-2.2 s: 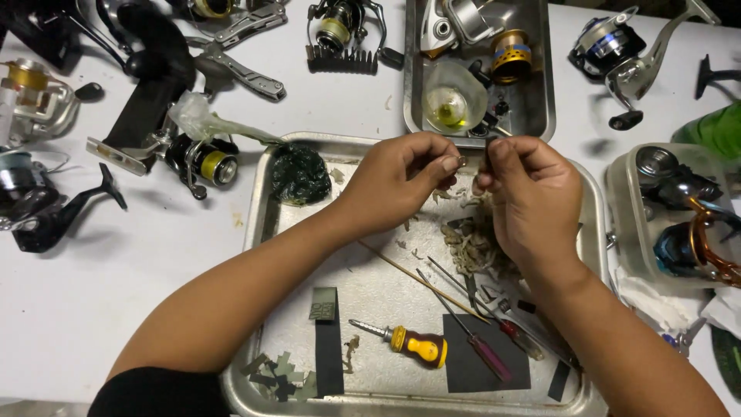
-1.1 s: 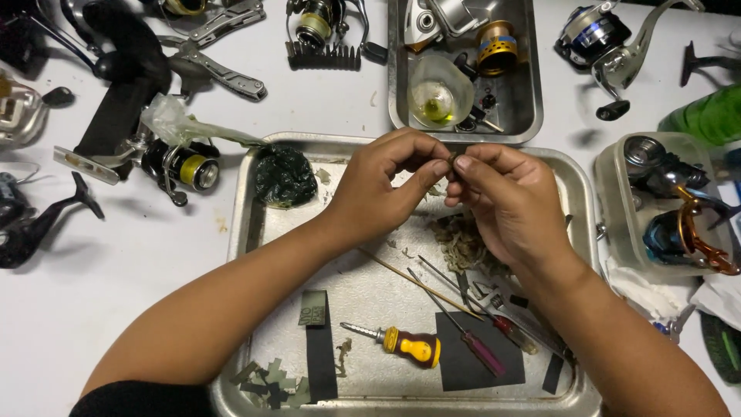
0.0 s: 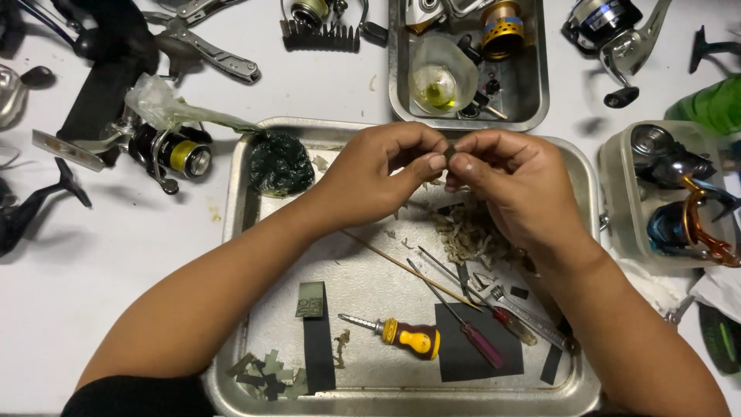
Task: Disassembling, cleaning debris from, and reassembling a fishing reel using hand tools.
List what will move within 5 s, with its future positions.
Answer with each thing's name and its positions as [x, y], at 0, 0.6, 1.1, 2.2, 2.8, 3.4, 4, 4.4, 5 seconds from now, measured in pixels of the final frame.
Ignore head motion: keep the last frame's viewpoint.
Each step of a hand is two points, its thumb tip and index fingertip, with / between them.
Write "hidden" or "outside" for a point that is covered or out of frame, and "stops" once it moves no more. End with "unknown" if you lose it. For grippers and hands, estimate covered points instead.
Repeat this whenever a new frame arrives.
small brass reel part: hidden hidden hidden [448, 150] hidden hidden hidden [442, 131] [443, 135]
small folded sandpaper piece: [449, 152] [445, 157] [447, 156] [453, 144] [451, 144] [449, 144] [449, 141] [469, 123] [451, 135]
left hand: [441, 158]/[451, 159] [443, 164]/[453, 164] [445, 165]/[452, 170] [442, 149]/[448, 142] [444, 156]/[450, 153] [443, 160]/[450, 156] [439, 150]/[448, 146] [431, 136]/[438, 133] [434, 139]/[439, 134]
right hand: [449, 156]/[453, 148] [451, 157]/[456, 154] [448, 161]/[453, 158] [457, 146]/[458, 142] [460, 141]/[458, 145] [457, 140]/[457, 148] [452, 141]/[458, 144] [475, 120]/[472, 133] [456, 145]/[462, 131]

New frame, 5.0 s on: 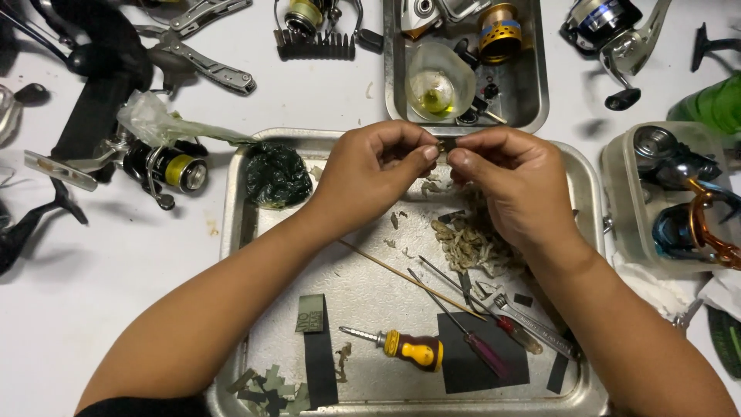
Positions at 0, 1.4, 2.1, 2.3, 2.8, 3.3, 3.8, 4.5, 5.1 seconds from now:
small folded sandpaper piece: [449, 145] [448, 153] [448, 149] [450, 144] [456, 152] [450, 152] [448, 156] [453, 162] [453, 162]
left hand: [432, 152]/[437, 146] [435, 158]/[444, 152] [432, 159]/[443, 154] [438, 160]/[447, 152] [434, 156]/[445, 152] [436, 162]/[444, 160] [438, 161]/[448, 158] [457, 167]/[469, 164] [453, 167]/[467, 166]
right hand: [455, 156]/[461, 140] [446, 160]/[455, 149] [449, 156]/[455, 149] [456, 144]/[457, 144] [462, 153]/[466, 143] [454, 159]/[455, 151] [451, 162]/[455, 151] [455, 170]/[464, 160] [454, 171]/[465, 166]

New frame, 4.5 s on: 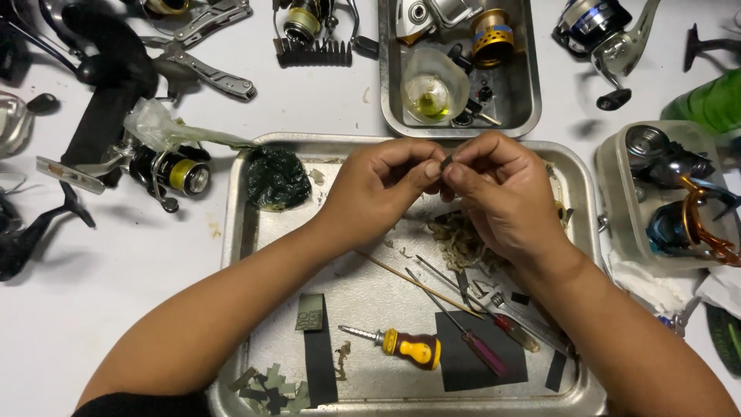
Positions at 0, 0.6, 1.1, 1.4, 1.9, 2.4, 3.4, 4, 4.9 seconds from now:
small folded sandpaper piece: [446, 162] [445, 163] [446, 160] [447, 160] [446, 162] [461, 155] [449, 159] stops
left hand: [447, 166]/[459, 163] [444, 166]/[458, 165] [445, 165]/[459, 163] [446, 167]/[460, 166] [446, 164]/[460, 164] [431, 154]/[443, 154] [435, 160]/[439, 148] [431, 161]/[441, 153] [428, 158]/[443, 152]
right hand: [447, 170]/[456, 161] [447, 171]/[457, 166] [450, 168]/[462, 166] [451, 168]/[462, 167] [449, 168]/[459, 163] [469, 149]/[470, 146] [448, 166]/[450, 157] [452, 164]/[453, 162] [452, 166]/[455, 164]

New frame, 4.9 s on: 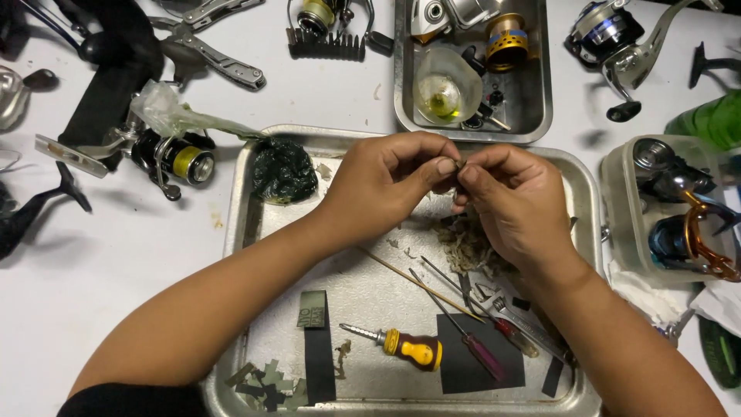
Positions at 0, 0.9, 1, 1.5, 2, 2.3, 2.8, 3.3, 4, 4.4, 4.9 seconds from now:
small folded sandpaper piece: [463, 166] [466, 167] [467, 166] [465, 166] [469, 167] [468, 170] [464, 166] [482, 159] [460, 159] [459, 167] [462, 169]
left hand: [447, 158]/[463, 153] [458, 169]/[467, 160] [457, 167]/[470, 162] [456, 166]/[468, 159] [455, 168]/[467, 160] [458, 169]/[468, 161] [451, 166]/[461, 158] [447, 157]/[454, 146] [446, 164]/[450, 151] [448, 167]/[455, 157] [455, 173]/[465, 164]
right hand: [466, 168]/[469, 166] [470, 169]/[497, 147] [469, 171]/[499, 151] [472, 169]/[500, 153] [469, 171]/[498, 158] [471, 171]/[498, 157] [468, 171]/[491, 153] [491, 156]/[484, 145] [464, 163]/[459, 163] [464, 171]/[466, 167] [467, 175]/[472, 161]

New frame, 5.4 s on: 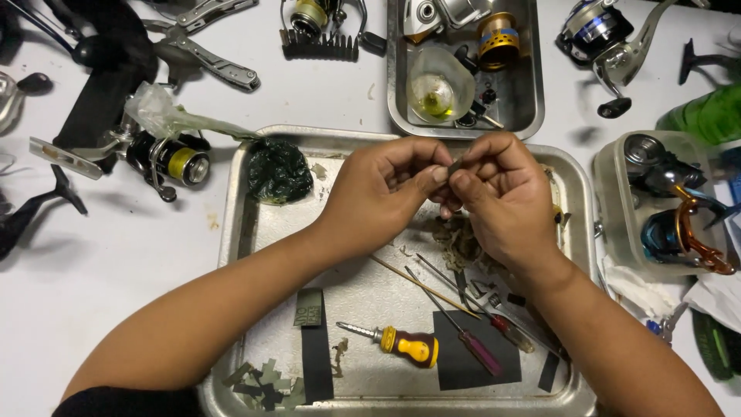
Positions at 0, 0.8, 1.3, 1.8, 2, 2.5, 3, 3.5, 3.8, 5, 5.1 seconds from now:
small brass reel part: hidden hidden hidden [441, 144] [443, 149] [450, 163] [451, 163] [449, 165] [447, 166] hidden hidden
small folded sandpaper piece: [454, 167] [456, 165] [456, 164] [465, 163] [477, 156] [456, 166] [455, 159] [454, 161] [454, 162] [460, 154] [457, 153]
left hand: [445, 170]/[456, 163] [446, 169]/[457, 162] [454, 173]/[463, 166] [432, 145]/[439, 135] [434, 149]/[441, 136] [440, 162]/[434, 131] [443, 162]/[447, 149] [441, 162]/[448, 151] [437, 163]/[445, 153] [439, 165]/[450, 158] [434, 160]/[444, 151]
right hand: [458, 176]/[470, 158] [462, 172]/[477, 152] [463, 167]/[479, 151] [468, 168]/[466, 139] [481, 165]/[481, 125] [459, 171]/[456, 145] [455, 170]/[459, 162] [451, 162]/[450, 159] [450, 169]/[451, 164] [466, 158]/[460, 162] [458, 160]/[454, 165]

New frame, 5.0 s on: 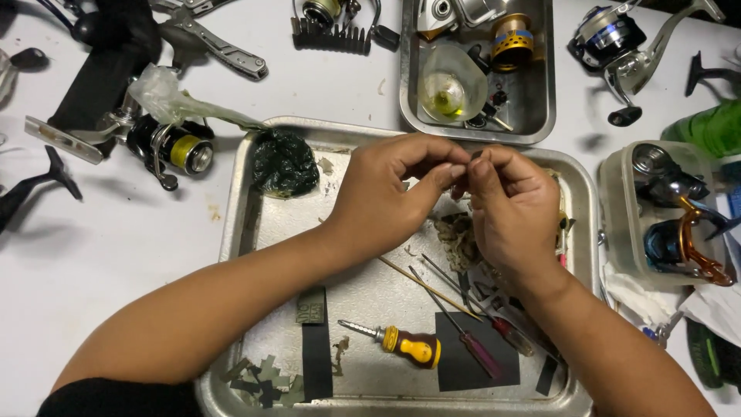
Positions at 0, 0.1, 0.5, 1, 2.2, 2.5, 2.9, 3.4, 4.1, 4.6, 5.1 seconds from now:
small folded sandpaper piece: [475, 155] [472, 155] [472, 155] [474, 150] [470, 158] [462, 168] [472, 158] [474, 152] [478, 156] [476, 161] [468, 156]
left hand: [458, 166]/[470, 159] [453, 161]/[464, 152] [454, 163]/[468, 155] [453, 157]/[464, 147] [460, 167]/[449, 123] [459, 165]/[445, 125] [461, 168]/[454, 135] [462, 166]/[452, 138] [461, 160]/[467, 154] stops
right hand: [481, 160]/[473, 164] [473, 161]/[468, 166] [474, 160]/[470, 166] [482, 155]/[468, 161] [465, 171]/[463, 170] [460, 177]/[462, 166] [468, 171]/[459, 166] [474, 165]/[463, 170] [471, 168]/[469, 171] [468, 172]/[469, 171] [471, 164]/[470, 169]

